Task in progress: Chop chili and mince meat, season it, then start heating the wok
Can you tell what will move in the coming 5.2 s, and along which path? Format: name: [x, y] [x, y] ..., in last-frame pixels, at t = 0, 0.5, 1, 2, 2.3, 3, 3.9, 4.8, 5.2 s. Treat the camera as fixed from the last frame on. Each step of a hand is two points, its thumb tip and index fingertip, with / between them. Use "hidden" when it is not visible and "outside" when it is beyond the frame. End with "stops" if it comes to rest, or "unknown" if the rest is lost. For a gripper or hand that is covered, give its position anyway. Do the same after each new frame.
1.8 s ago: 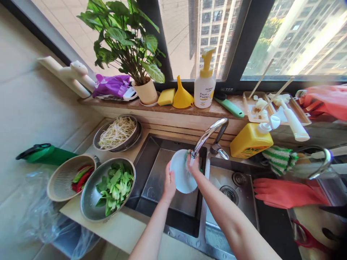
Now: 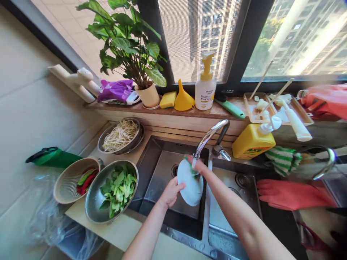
pale blue plate: [190, 183] [184, 168] [183, 174] [191, 179] [192, 176] [194, 170] [185, 177] [196, 181] [225, 203]
small green striped scrubbing cloth: [191, 163] hidden hidden [187, 157] [192, 162] [207, 173] [210, 167] stops
left hand: [187, 184]/[189, 178] [195, 178]/[194, 174] [172, 177]/[175, 176] [187, 167]/[184, 157] unknown

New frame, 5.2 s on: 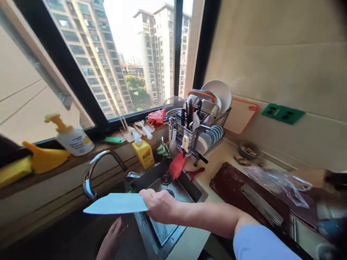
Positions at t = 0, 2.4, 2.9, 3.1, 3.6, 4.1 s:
left hand: [120, 217]/[122, 216] outside outside outside [113, 203]/[110, 205] [99, 210]/[101, 211]

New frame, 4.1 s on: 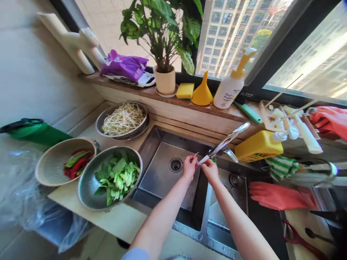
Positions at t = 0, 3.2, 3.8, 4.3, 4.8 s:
right hand: [203, 165]/[201, 163] [214, 239]/[214, 231] outside unknown

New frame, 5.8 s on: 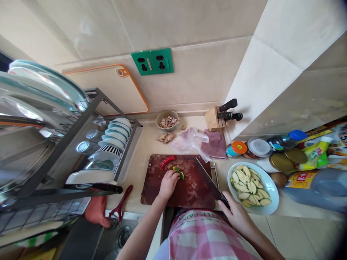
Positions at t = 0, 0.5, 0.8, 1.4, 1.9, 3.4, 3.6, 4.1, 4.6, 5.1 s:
green chili pepper: [179, 172] [187, 177] [187, 177] [188, 178] [183, 179] [185, 182] [184, 186] [199, 187] [180, 245] outside
black-handled cleaver: [211, 183] [200, 185] [194, 182] [196, 184] [191, 181] [208, 189] [212, 194] [205, 195] [201, 226] outside
green chili core scraps: hidden hidden hidden hidden [191, 179] [191, 179] [191, 179] [194, 181] [184, 214] outside
left hand: [179, 177]/[181, 175] [186, 182]/[189, 181] [186, 183]/[188, 182] [187, 183]/[189, 181] [183, 186]/[185, 185] [180, 181]/[182, 175] [181, 184]/[182, 182] [195, 190]/[193, 183] [180, 258]/[172, 250] outside
right hand: [220, 200]/[218, 195] [214, 206]/[211, 204] [207, 204]/[206, 202] [205, 204]/[204, 203] [202, 202]/[202, 202] [220, 215]/[221, 215] [223, 215]/[226, 223] [215, 210]/[218, 215] [218, 234]/[224, 233] outside

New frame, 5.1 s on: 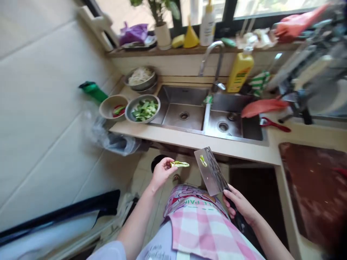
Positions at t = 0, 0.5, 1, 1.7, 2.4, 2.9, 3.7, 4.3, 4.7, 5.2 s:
green chili pepper: [180, 164] [119, 178] [163, 164] [333, 212] [330, 214] [332, 217] [332, 216] [342, 220] stops
red chili pepper: [340, 172] [340, 172] [340, 172] [340, 172] [340, 172] [340, 172] [340, 172] outside [329, 203] [332, 203]
black-handled cleaver: [212, 174] [150, 168] [182, 167] outside outside outside outside outside outside outside
left hand: [177, 168]/[173, 162] [111, 183]/[109, 180] [158, 165]/[159, 159] outside [346, 211]/[345, 214] outside/[346, 216] outside/[345, 214] outside [341, 206]/[340, 206] [346, 206]/[345, 207]
right hand: [222, 189]/[223, 193] [157, 179]/[158, 179] [185, 185]/[186, 185] outside outside/[344, 239] outside outside outside/[339, 239] outside outside

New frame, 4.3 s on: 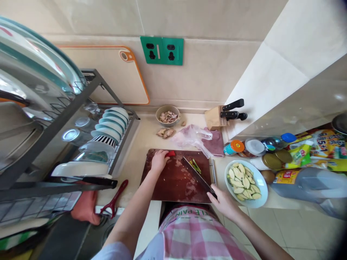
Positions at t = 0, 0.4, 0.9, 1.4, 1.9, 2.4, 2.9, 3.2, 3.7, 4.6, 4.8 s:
red chili pepper: [170, 154] [187, 174] [187, 174] [187, 175] [185, 174] [189, 177] [190, 179] [187, 176] [189, 181] [192, 178] [192, 176]
black-handled cleaver: [198, 178] [200, 176] [190, 168] [191, 169] [188, 169] [189, 170] [191, 172] [186, 165] [191, 172] [215, 180] [213, 178]
left hand: [169, 158]/[169, 153] [187, 174]/[187, 173] [186, 173]/[187, 172] [184, 171]/[185, 172] [179, 168]/[180, 168] [182, 170]/[185, 170] [182, 171]/[185, 171] [180, 171]/[182, 170] [183, 173]/[185, 172] [189, 178]/[198, 168] [190, 177]/[192, 168]
right hand: [209, 192]/[207, 189] [212, 193]/[210, 192] [200, 184]/[201, 184] [198, 184]/[199, 185] [196, 186]/[198, 186] [198, 185]/[200, 185] [198, 185]/[200, 186] [193, 180]/[194, 179] [199, 186]/[201, 187] [222, 197]/[222, 200] [219, 194]/[220, 198]

